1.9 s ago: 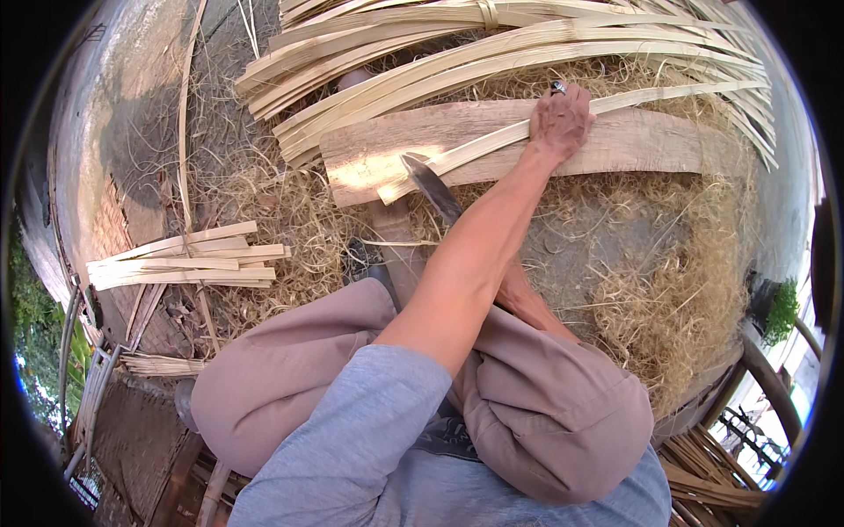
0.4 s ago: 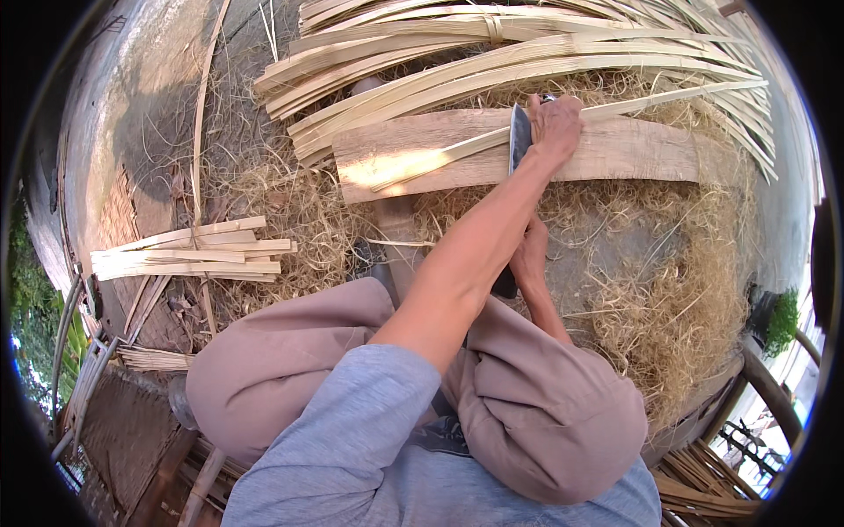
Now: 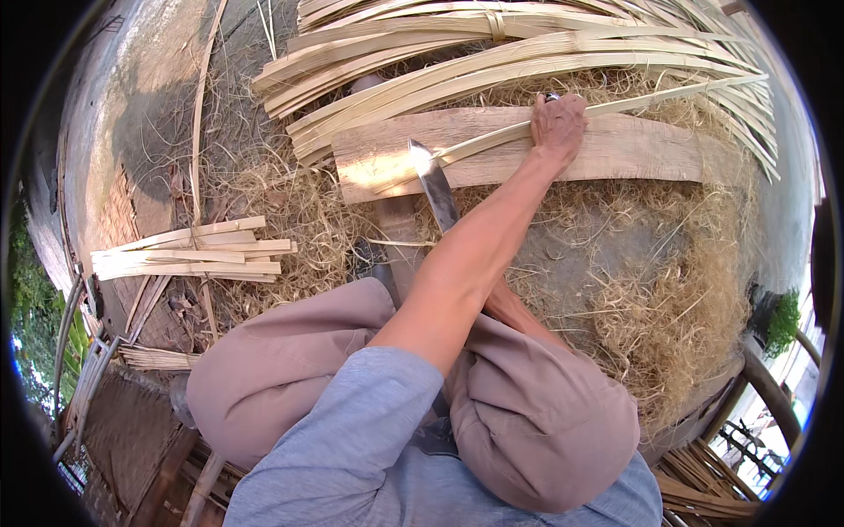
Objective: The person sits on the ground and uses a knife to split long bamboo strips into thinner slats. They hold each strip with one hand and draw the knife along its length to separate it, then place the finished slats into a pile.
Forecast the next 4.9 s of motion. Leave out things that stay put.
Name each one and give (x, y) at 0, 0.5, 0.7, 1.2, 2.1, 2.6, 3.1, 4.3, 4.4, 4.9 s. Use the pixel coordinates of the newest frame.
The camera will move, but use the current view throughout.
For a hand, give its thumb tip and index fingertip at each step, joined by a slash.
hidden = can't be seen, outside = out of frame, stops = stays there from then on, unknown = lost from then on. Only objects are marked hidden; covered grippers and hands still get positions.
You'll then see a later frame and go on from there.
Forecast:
large knife with black handle: (443, 207) (473, 189) (399, 251) (436, 215) (495, 166) (502, 160) (393, 255) (439, 212) (465, 193) (525, 213)
long pale bamboo strip: (554, 121) (563, 123) (557, 120) (558, 123) (557, 115) (558, 115) (560, 116) (555, 120) (557, 121) (574, 122)
left hand: (588, 124)/(580, 122) (592, 121)/(584, 121) (589, 121)/(582, 121) (584, 118)/(583, 127) (595, 114)/(589, 110) (597, 114)/(591, 104) (598, 114)/(590, 105) (599, 114)/(591, 107) (599, 117)/(593, 106) (573, 89)/(566, 66)
right hand: (458, 246)/(466, 226) (439, 255)/(448, 235) (436, 260)/(445, 240) (439, 256)/(450, 237) (498, 223)/(491, 230) (483, 233)/(482, 227) (463, 242)/(465, 234) (457, 252)/(460, 248) (457, 252)/(460, 248) (524, 242)/(525, 236)

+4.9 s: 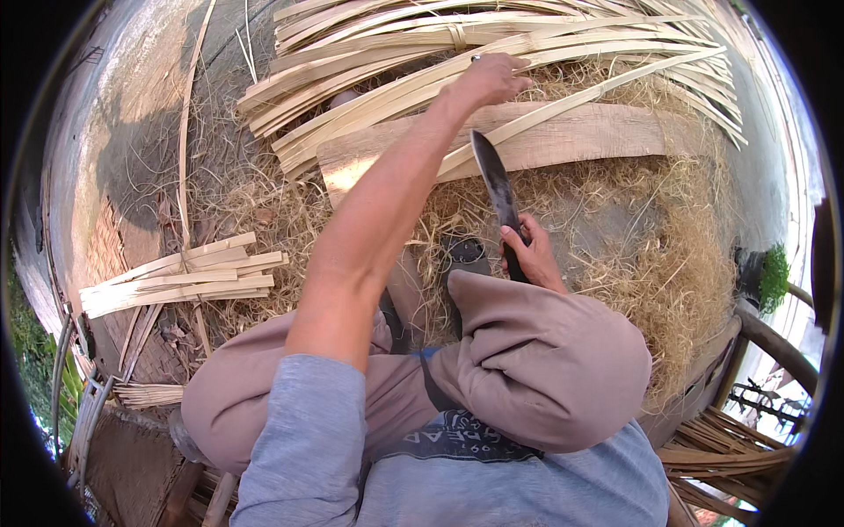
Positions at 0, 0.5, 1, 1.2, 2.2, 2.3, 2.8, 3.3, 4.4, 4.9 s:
large knife with black handle: (502, 204) (585, 160) (598, 174) (513, 185) (514, 179) (606, 165) (607, 164) (648, 169) (522, 159) (508, 170)
long pale bamboo strip: (538, 116) (568, 130) (534, 150) (516, 150) (465, 169) (450, 181) (457, 178) (444, 178) (441, 185) (437, 180)
left hand: (534, 86)/(526, 67) (410, 225)/(413, 195) (350, 246)/(356, 237) (326, 257)/(332, 244) (311, 273)/(308, 249) (292, 285)/(288, 258) (315, 267)/(315, 255) (291, 264)/(291, 271) (324, 258)/(313, 285) (338, 234)/(330, 262)
right hand: (506, 231)/(506, 226) (565, 179)/(577, 190) (570, 192)/(578, 209) (542, 200)/(557, 214) (541, 191)/(555, 207) (583, 183)/(589, 203) (587, 177)/(593, 194) (633, 170)/(627, 194) (545, 186)/(559, 201) (514, 200)/(526, 213)

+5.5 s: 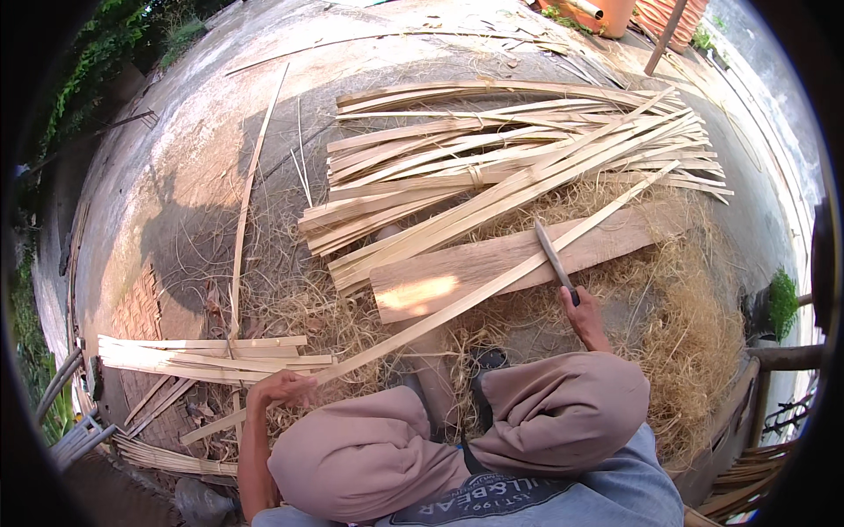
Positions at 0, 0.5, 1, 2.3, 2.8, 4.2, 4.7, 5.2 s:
large knife with black handle: (559, 269) (513, 296) (604, 267) (504, 309) (629, 263) (536, 282) (561, 288) (561, 293)
long pale bamboo strip: (433, 321) (455, 308) (413, 325) (448, 299) (441, 307) (444, 303) (427, 308) (424, 308)
left hand: (317, 377)/(313, 398) (408, 332)/(399, 352) (314, 367)/(309, 383) (379, 342)/(361, 364) (339, 358)/(325, 380) (343, 367)/(333, 385) (315, 372)/(301, 391) (314, 369)/(301, 388)
right hand: (568, 285)/(579, 300) (532, 311)/(545, 318) (594, 277)/(598, 296) (532, 318)/(545, 328) (614, 269)/(614, 290) (564, 286)/(577, 299) (566, 293)/(557, 305) (553, 301)/(553, 321)

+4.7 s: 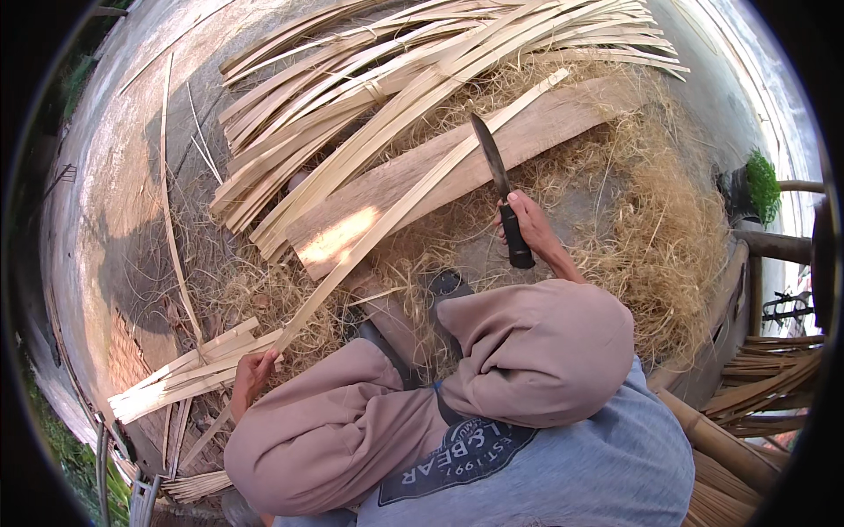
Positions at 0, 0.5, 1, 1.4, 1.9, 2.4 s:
large knife with black handle: (502, 188) (504, 194) (494, 205) (493, 206) (452, 227) (423, 253)
left hand: (276, 351)/(271, 374) (274, 348)/(271, 370) (270, 351)/(266, 372) (272, 356)/(268, 376) (285, 339)/(284, 359) (315, 305)/(309, 332)
right hand: (509, 194)/(503, 209) (496, 205)/(502, 227) (497, 215)/(501, 236) (491, 219)/(491, 240) (462, 237)/(467, 259) (442, 257)/(451, 277)

